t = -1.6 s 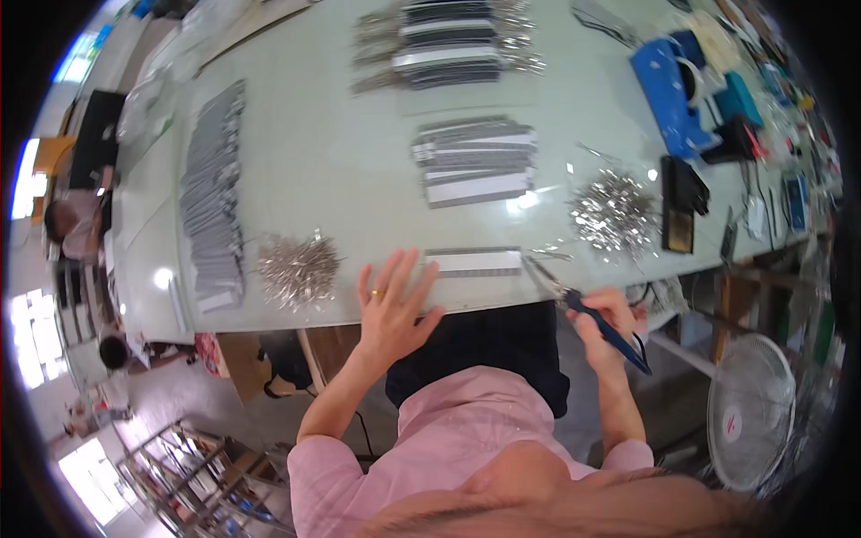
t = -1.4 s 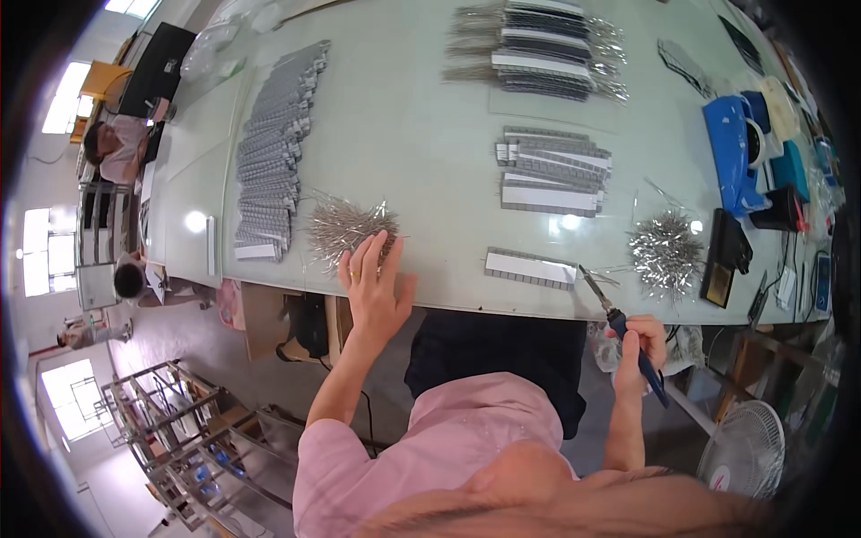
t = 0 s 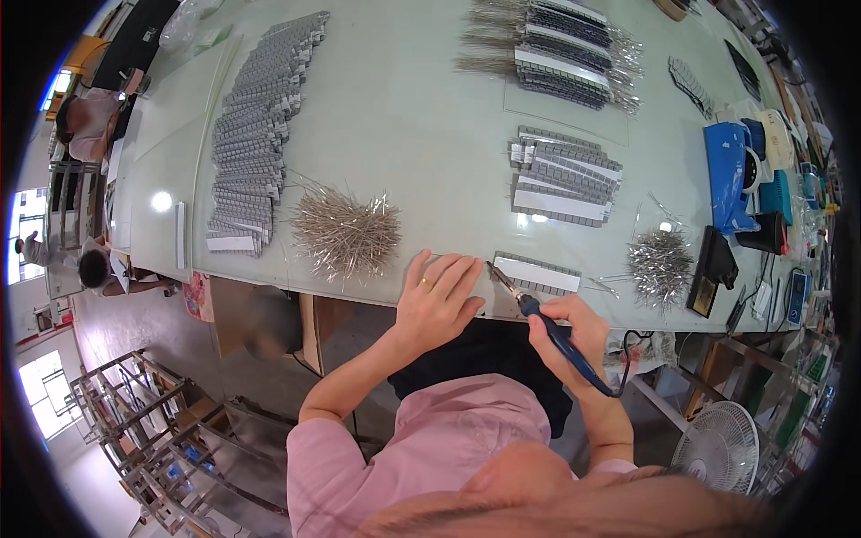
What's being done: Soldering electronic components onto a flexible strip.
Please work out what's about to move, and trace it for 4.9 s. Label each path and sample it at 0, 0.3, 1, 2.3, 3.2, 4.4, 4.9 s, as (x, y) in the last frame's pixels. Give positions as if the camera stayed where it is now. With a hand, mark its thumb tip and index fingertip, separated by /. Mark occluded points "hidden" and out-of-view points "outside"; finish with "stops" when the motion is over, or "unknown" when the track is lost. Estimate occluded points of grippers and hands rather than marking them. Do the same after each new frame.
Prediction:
blue soldering iron: (543, 320) (552, 306) (621, 269) (632, 286) stops
gray and white flexible strip: (537, 273) (537, 273) (537, 273) (565, 70) stops
gray and white flexible strip: (558, 206) (558, 206) (558, 206) (558, 206) (558, 206) (558, 211) (539, 268)
left hand: (477, 299)/(477, 263) (479, 328)/(484, 314) (516, 306)/(526, 253) (552, 75)/(563, 66) (532, 220)/(538, 192) (529, 217)/(547, 190) (512, 256)/(527, 250)
right hand: (535, 318)/(548, 311) (548, 302)/(556, 296) (618, 255)/(620, 257) (634, 284)/(639, 282) stops

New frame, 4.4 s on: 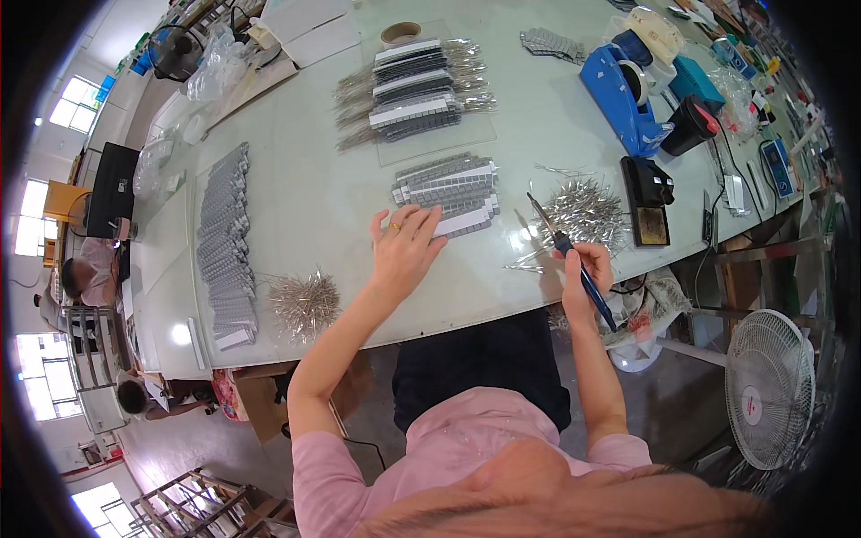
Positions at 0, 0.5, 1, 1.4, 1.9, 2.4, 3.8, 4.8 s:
blue soldering iron: (570, 257) (570, 257) (573, 258) (578, 283) (562, 327) (570, 309) (538, 310) (509, 318)
gray and white flexible strip: (451, 225) (449, 277) (449, 287) stops
left hand: (441, 240)/(439, 212) (431, 278)/(443, 268) (526, 309)/(526, 273) (498, 325)/(496, 288) (459, 330)/(464, 295) (465, 330)/(468, 294) (354, 303)/(318, 282) (412, 329)/(393, 292)
right hand: (569, 252)/(573, 248) (568, 252)/(573, 246) (571, 252)/(579, 247) (576, 278)/(581, 273) (557, 322)/(562, 318) (569, 300)/(572, 305) (535, 309)/(541, 302) (505, 317)/(510, 306)

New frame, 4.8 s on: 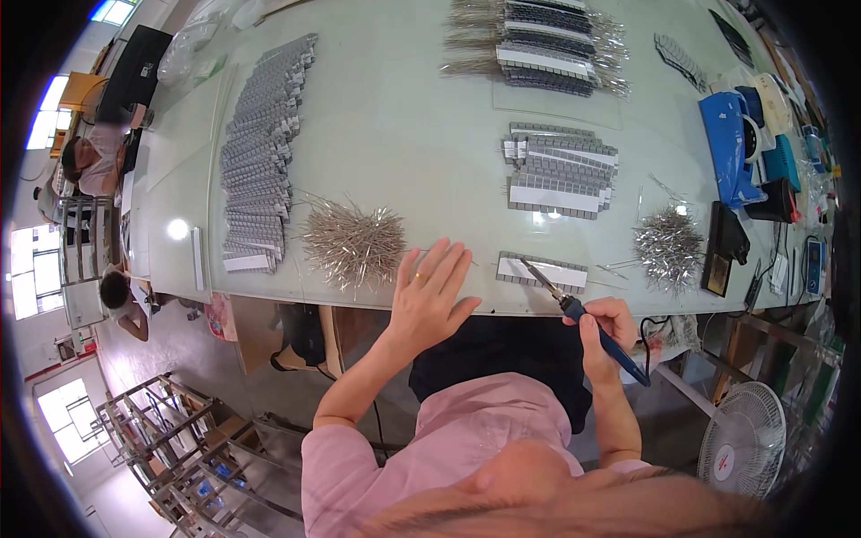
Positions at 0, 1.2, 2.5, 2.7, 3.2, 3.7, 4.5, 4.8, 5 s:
blue soldering iron: (584, 320) (555, 309) (657, 274) (658, 277) (659, 275) (647, 288) (647, 325) (630, 344) (627, 345)
gray and white flexible strip: (542, 272) (542, 272) (546, 62) stops
gray and white flexible strip: (553, 200) (553, 200) (553, 200) (553, 200) (550, 199) (541, 264) (544, 272) stops
left hand: (471, 298)/(465, 253) (478, 315)/(478, 296) (534, 62)/(544, 46) (540, 138)/(559, 114) (533, 211)/(534, 184) (541, 311)/(555, 273) (543, 313)/(560, 275) (517, 314)/(536, 283) unknown
right hand: (581, 318)/(588, 308) (546, 307)/(556, 300) (662, 270)/(660, 269) (663, 273)/(663, 272) (663, 270)/(661, 269) (649, 281)/(650, 282) (652, 321)/(655, 319) (627, 339)/(635, 337) (619, 340)/(632, 336)

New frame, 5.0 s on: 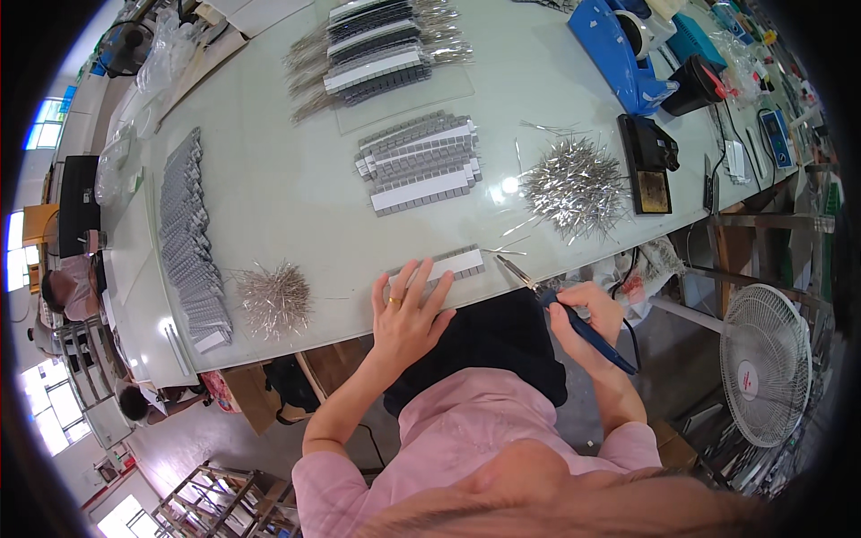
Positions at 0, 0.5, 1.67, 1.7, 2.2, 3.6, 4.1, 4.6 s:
blue soldering iron: (561, 308) (553, 301) (542, 296) (537, 296) (477, 312) (532, 265) (584, 236) (572, 227)
gray and white flexible strip: (439, 268) (439, 268) (439, 268) (439, 268) (439, 268) (439, 268) (441, 297) (372, 62)
thin metal lead: hidden hidden (340, 295) (344, 295) (380, 285) (366, 292) hidden hidden
short metal tab: (504, 252) (504, 252) (504, 252) (504, 252) (504, 252) (504, 252) (509, 307) hidden
right hand: (551, 306)/(563, 297) (541, 302)/(553, 291) (543, 292)/(547, 286) (535, 293)/(538, 287) (467, 309)/(474, 302) (519, 267)/(533, 254) (575, 227)/(593, 212) (564, 226)/(581, 216)

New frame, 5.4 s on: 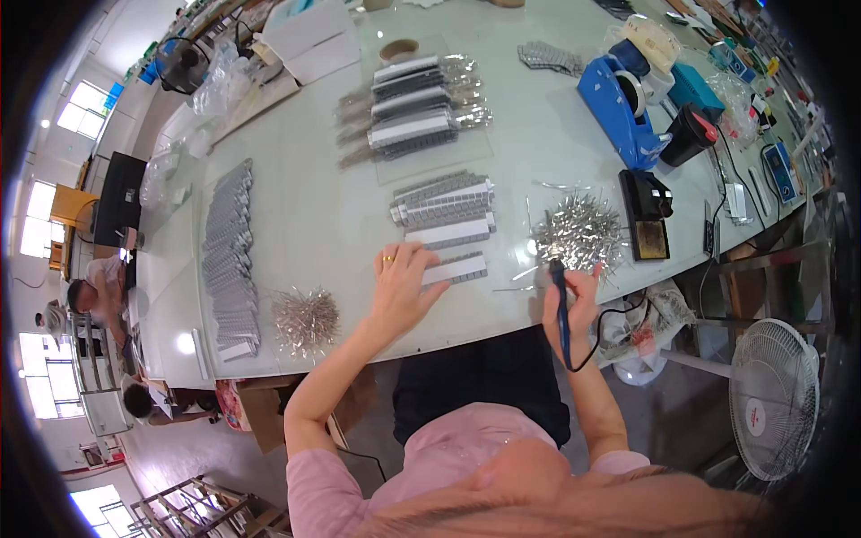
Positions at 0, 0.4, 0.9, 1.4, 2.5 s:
blue soldering iron: (560, 286) (530, 302) (557, 324) (551, 336) (544, 326)
gray and white flexible strip: (445, 272) (447, 293) (450, 300) stops
left hand: (442, 286)/(434, 262) (462, 338)/(456, 297) unknown
right hand: (549, 286)/(564, 274) (520, 306)/(535, 292) (552, 324)/(562, 314) (545, 334)/(550, 330) (541, 320)/(544, 314)

